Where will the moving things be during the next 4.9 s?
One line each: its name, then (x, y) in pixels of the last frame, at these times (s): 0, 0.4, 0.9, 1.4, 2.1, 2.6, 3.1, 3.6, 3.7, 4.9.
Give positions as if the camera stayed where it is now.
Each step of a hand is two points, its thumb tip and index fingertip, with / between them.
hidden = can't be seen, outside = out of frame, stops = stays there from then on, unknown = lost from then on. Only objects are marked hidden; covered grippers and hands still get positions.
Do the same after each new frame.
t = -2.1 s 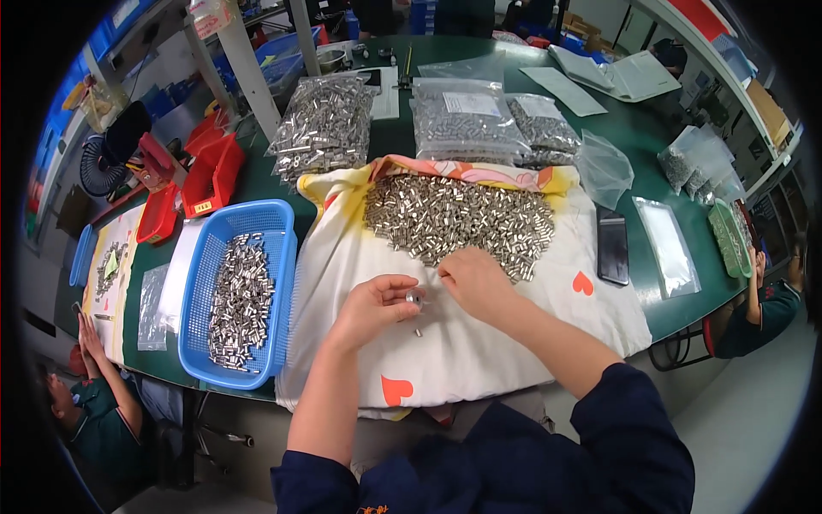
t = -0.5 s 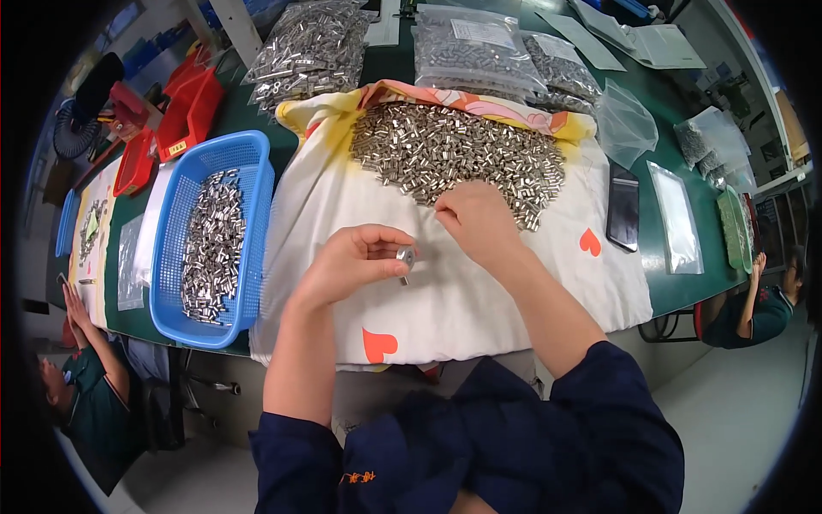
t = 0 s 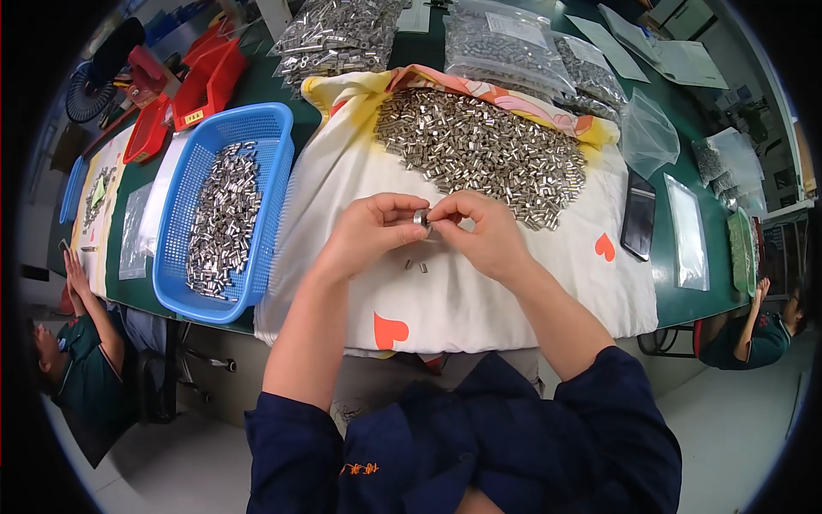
round metal ring gauge: (421, 218) (419, 218) (428, 242) (423, 219) (423, 220) (426, 240) (423, 227) (420, 214) (419, 213) (421, 228)
left hand: (420, 230)/(423, 205) (420, 231)/(423, 208) (427, 254)/(435, 232) (422, 231)/(426, 206) (422, 233)/(424, 210) (426, 253)/(432, 229) (424, 238)/(430, 216) (420, 226)/(423, 202) (418, 226)/(420, 201) (421, 240)/(428, 218)
right hand: (440, 226)/(436, 220) (437, 228)/(437, 221) (452, 196)/(452, 190) (446, 208)/(445, 205) (438, 228)/(439, 218) (459, 198)/(454, 191) (458, 196)/(454, 189) (437, 221)/(436, 214) (436, 221)/(436, 214) (465, 198)/(467, 196)

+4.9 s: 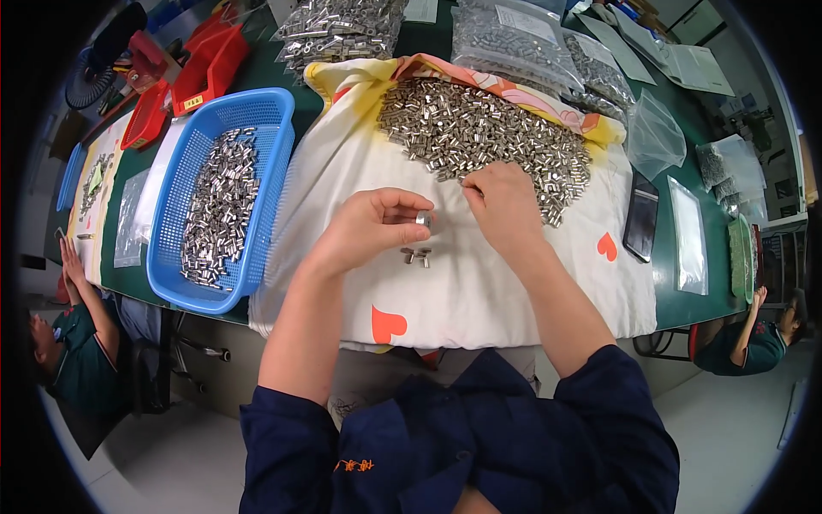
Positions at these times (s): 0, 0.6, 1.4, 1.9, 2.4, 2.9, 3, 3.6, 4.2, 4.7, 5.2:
left hand: (423, 232)/(430, 210) (420, 223)/(422, 197) (427, 242)/(431, 220) (423, 226)/(428, 201) (421, 219)/(422, 195) (426, 238)/(429, 214) (424, 241)/(431, 216) (421, 226)/(425, 201) (419, 217)/(420, 192) (425, 232)/(429, 208) (420, 216)/(423, 191)
right hand: (469, 191)/(470, 189) (442, 216)/(443, 209) (460, 190)/(458, 180) (453, 193)/(449, 189) (437, 214)/(435, 208) (454, 188)/(454, 176) (451, 183)/(450, 171) (457, 180)/(457, 173) (434, 213)/(435, 205) (454, 187)/(454, 179) (445, 204)/(442, 198)

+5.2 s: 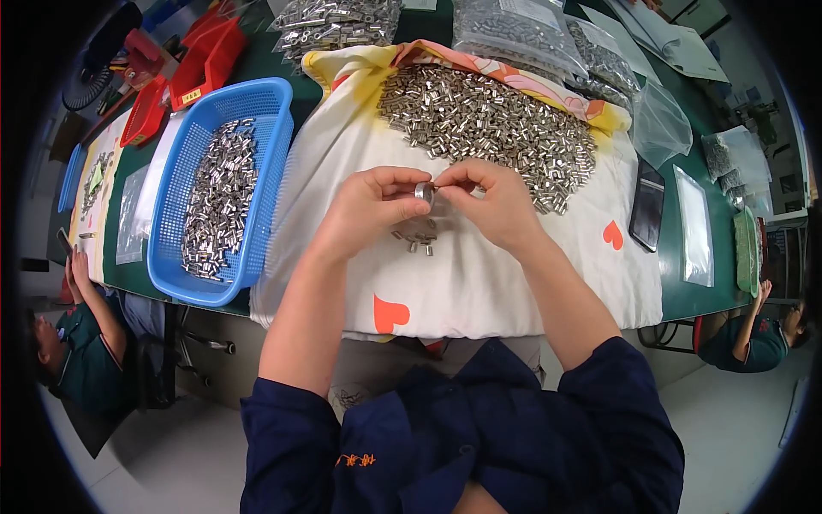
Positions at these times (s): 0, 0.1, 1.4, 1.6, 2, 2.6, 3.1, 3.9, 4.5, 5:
round metal ring gauge: (424, 193) (422, 190) (428, 191) (429, 193) (427, 197) (436, 214) (426, 191) (437, 231) (431, 209) (428, 200)
left hand: (423, 203)/(426, 178) (423, 203)/(425, 177) (426, 204)/(428, 180) (428, 206)/(430, 181) (429, 208)/(431, 184) (435, 229)/(440, 205) (426, 201)/(428, 176) (435, 247)/(443, 222) (432, 224)/(438, 199) (427, 214)/(431, 186)
right hand: (449, 190)/(446, 185) (446, 195)/(442, 189) (449, 197)/(445, 190) (446, 203)/(444, 196) (446, 202)/(445, 192) (461, 172)/(460, 170) (446, 197)/(441, 191) (491, 188)/(490, 183) (485, 188)/(488, 191) (467, 190)/(465, 190)

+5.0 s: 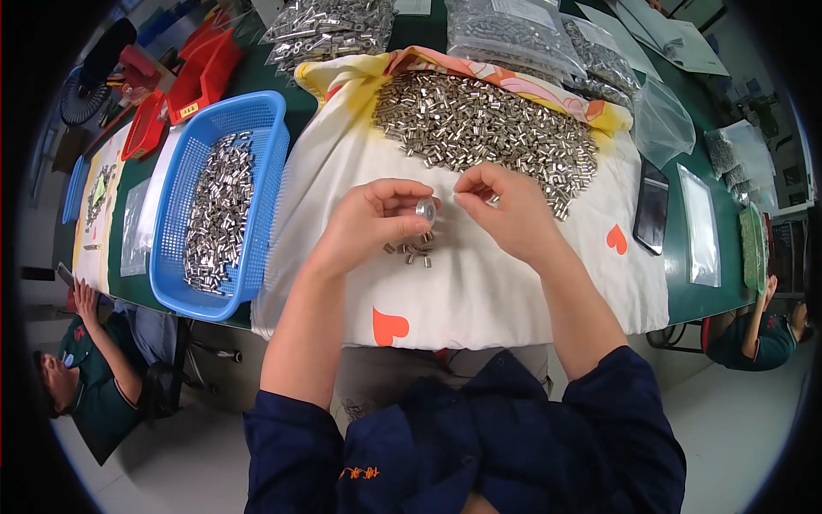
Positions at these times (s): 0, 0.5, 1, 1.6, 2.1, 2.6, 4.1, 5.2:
right hand: (467, 199)/(465, 199) (447, 212)/(444, 204) (474, 190)/(472, 182) (473, 193)/(474, 189) (448, 216)/(448, 208) (442, 216)/(445, 212) (443, 211)/(442, 205) (453, 206)/(447, 201)

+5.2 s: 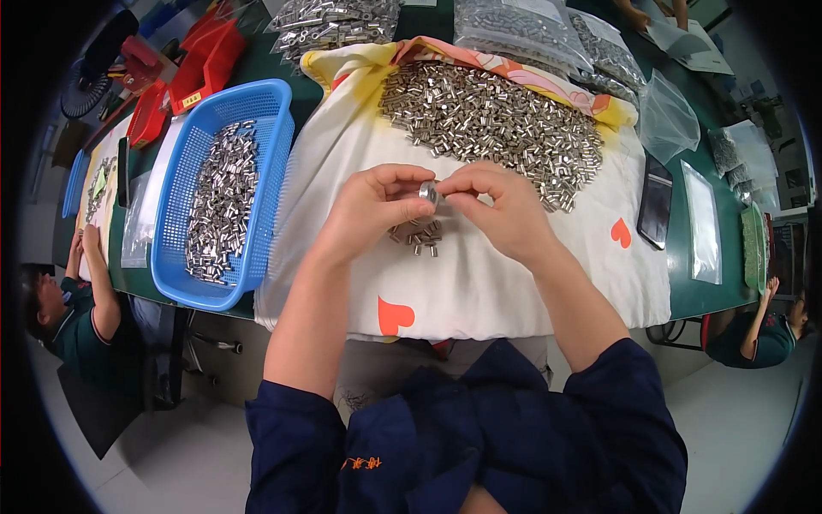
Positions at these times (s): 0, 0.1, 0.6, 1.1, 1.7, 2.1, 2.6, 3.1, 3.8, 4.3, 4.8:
round metal ring gauge: (428, 191) (426, 193) (430, 190) (433, 213) (433, 203) (431, 192) (434, 215) (435, 215) (432, 193) (428, 193) (431, 215)
small metal tube: (437, 191) (435, 193) (436, 190) (417, 285) stops
left hand: (425, 206)/(428, 181) (425, 204)/(428, 178) (428, 205)/(430, 180) (433, 227)/(438, 203) (431, 219)/(437, 194) (430, 209)/(433, 182) (434, 229)/(438, 206) (436, 231)/(441, 207) (430, 210)/(432, 184) (428, 208)/(430, 183) (430, 228)/(438, 202)
right hand: (456, 196)/(450, 191) (448, 205)/(443, 196) (449, 202)/(445, 196) (476, 167)/(480, 160) (469, 174)/(472, 173) (446, 201)/(447, 195) (479, 171)/(478, 159) (475, 171)/(476, 170) (448, 204)/(450, 201) (447, 205)/(449, 200) (488, 178)/(487, 173)

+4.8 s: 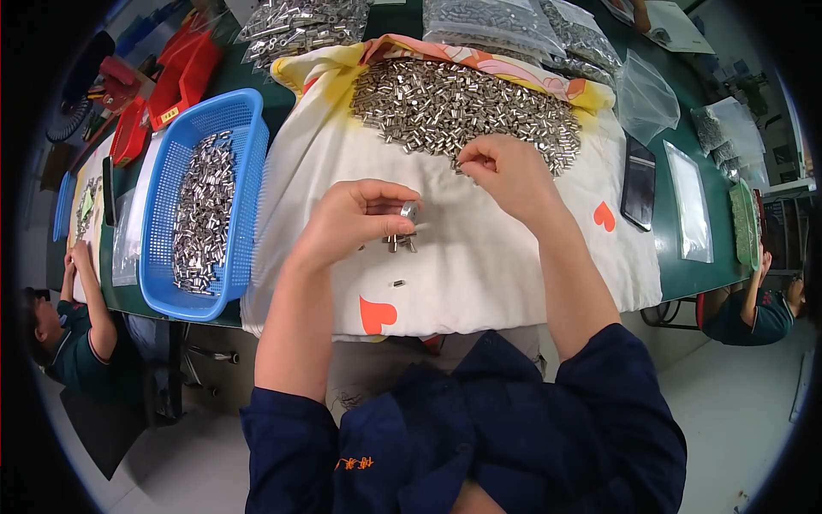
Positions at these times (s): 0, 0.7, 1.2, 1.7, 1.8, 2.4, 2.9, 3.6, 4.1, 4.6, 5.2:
round metal ring gauge: (410, 212) (406, 191) (403, 187) (412, 202) (411, 199) (409, 186) (406, 187) (404, 201) (320, 197) (330, 214) (429, 247)
small bunch of metal tubes: hidden (403, 236) (403, 236) (403, 236) (403, 236) (403, 236) (403, 236) (403, 236) (383, 234) hidden hidden
small metal tube: hidden (415, 192) (409, 187) (343, 282) stops
left hand: (409, 224)/(416, 198) (406, 204)/(408, 177) (403, 201)/(404, 175) (413, 219)/(419, 193) (413, 215)/(417, 190) (408, 202)/(409, 175) (405, 200)/(408, 175) (402, 215)/(407, 187) (314, 201)/(316, 179) (330, 221)/(327, 196) (425, 259)/(431, 235)
right hand: (466, 171)/(464, 166) (426, 199)/(424, 192) (425, 196)/(425, 188) (458, 160)/(454, 157) (456, 163)/(451, 160) (429, 196)/(426, 189) (425, 197)/(423, 191) (431, 181)/(432, 174) (373, 282)/(361, 223) (369, 275)/(361, 259) (456, 159)/(456, 154)

